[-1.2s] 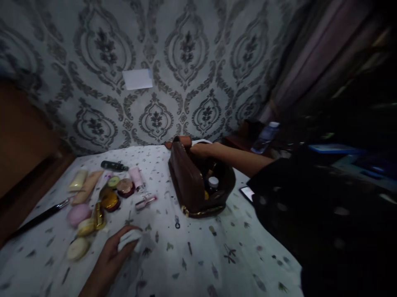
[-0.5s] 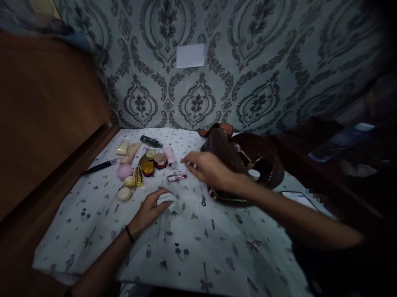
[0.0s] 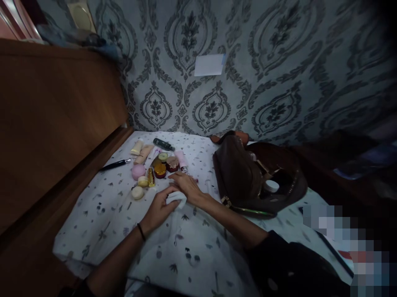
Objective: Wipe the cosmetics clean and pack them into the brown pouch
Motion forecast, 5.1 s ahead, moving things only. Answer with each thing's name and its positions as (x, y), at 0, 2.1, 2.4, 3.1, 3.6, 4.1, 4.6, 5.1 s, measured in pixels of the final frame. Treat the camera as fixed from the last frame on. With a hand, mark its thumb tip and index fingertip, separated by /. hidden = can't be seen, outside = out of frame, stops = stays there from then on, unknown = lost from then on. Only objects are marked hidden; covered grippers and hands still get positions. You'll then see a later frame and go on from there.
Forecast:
white cleaning wipe: (176, 198) hidden (158, 177) (177, 179) (174, 191) (172, 185) (175, 186) (174, 195)
slim black bottle with silver top: (116, 164) hidden (155, 167) (188, 200) (181, 196) (181, 192) (184, 189) (184, 190)

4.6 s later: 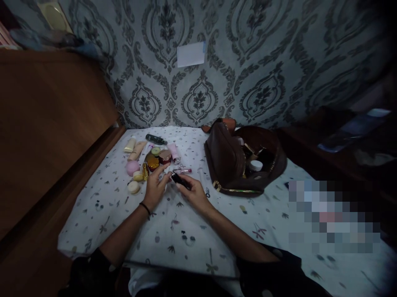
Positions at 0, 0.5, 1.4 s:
white cleaning wipe: (166, 176) (167, 184) (168, 181)
slim black bottle with silver top: (180, 180) (179, 181) (172, 191)
left hand: (170, 172)/(171, 165) (170, 170)/(170, 175) (177, 178)/(182, 174)

